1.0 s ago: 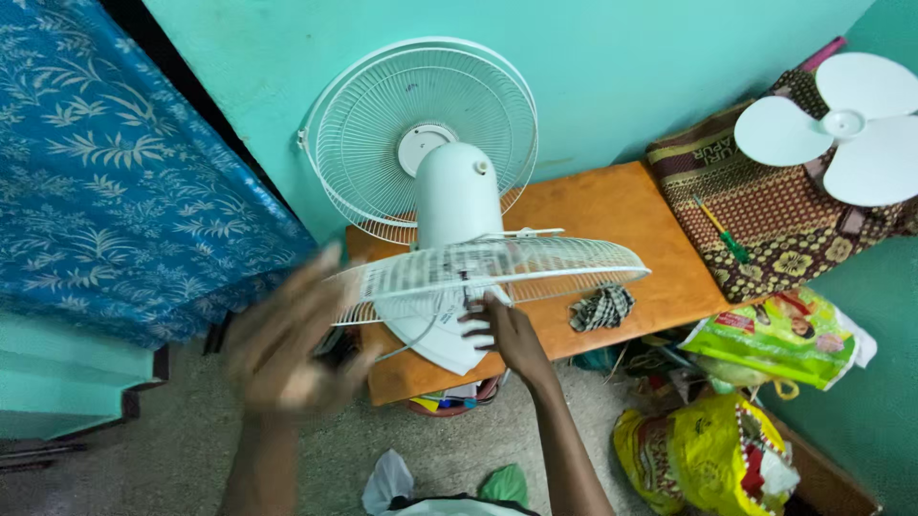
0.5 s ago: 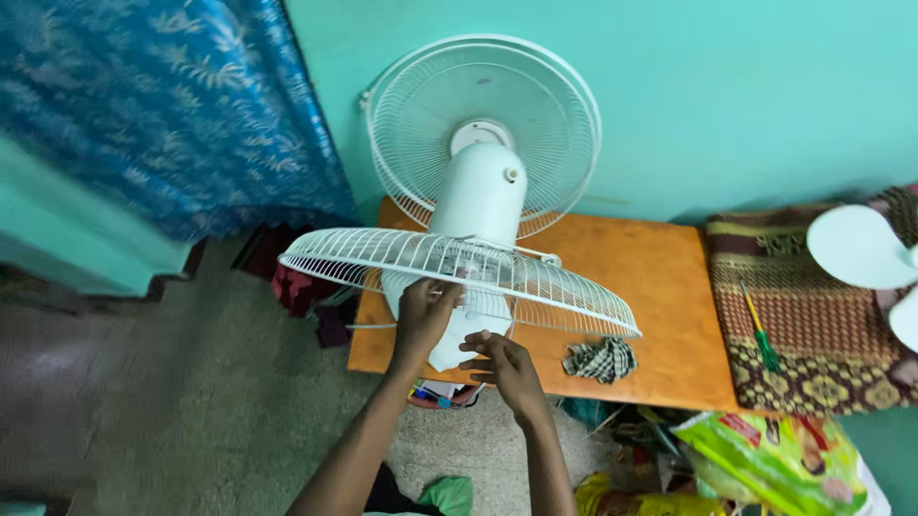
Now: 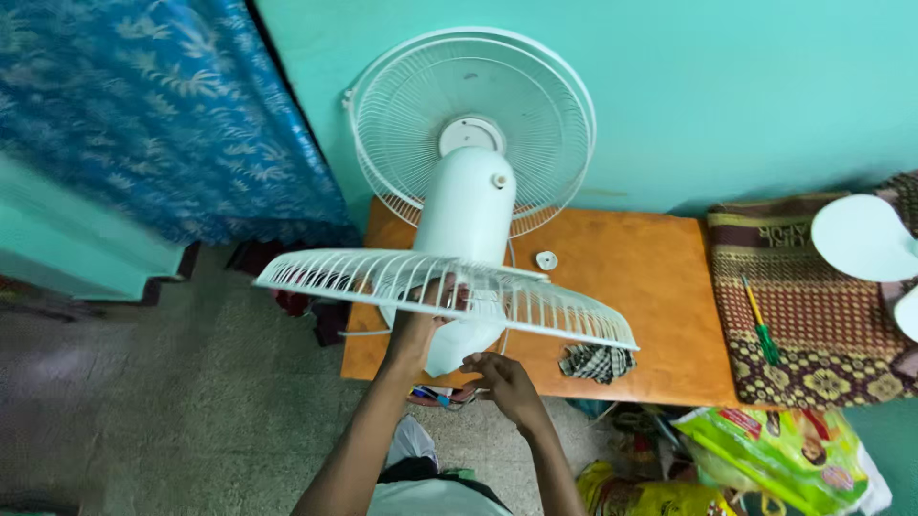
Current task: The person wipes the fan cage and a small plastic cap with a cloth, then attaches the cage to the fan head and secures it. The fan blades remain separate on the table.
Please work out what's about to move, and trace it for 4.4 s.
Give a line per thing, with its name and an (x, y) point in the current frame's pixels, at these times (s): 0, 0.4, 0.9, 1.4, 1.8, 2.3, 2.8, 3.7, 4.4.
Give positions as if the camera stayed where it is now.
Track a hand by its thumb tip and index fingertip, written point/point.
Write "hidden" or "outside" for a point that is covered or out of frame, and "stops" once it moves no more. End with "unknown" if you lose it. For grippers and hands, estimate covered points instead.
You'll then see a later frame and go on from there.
white table fan body with rear cage: (459, 251) (466, 252) (475, 255) (482, 252) (504, 250) stops
small white plastic cap: (546, 261) (546, 261) (546, 261) (546, 261) (546, 261) (557, 248) hidden hidden (774, 422)
left hand: (447, 282)/(459, 286) (454, 287)/(458, 281) (458, 276)/(445, 265) (430, 318)/(412, 298) (463, 379)/(485, 378) (467, 390)/(488, 392) (471, 392)/(489, 398) (568, 365)/(567, 382) (802, 266)/(777, 265)
right hand: (483, 360)/(468, 366) (491, 364)/(479, 360) (524, 351)/(514, 363) (583, 330)/(568, 327) (583, 270)/(574, 248) (558, 249)/(561, 228) (569, 267)/(566, 263) (666, 359)/(655, 358) (712, 419)/(709, 400)

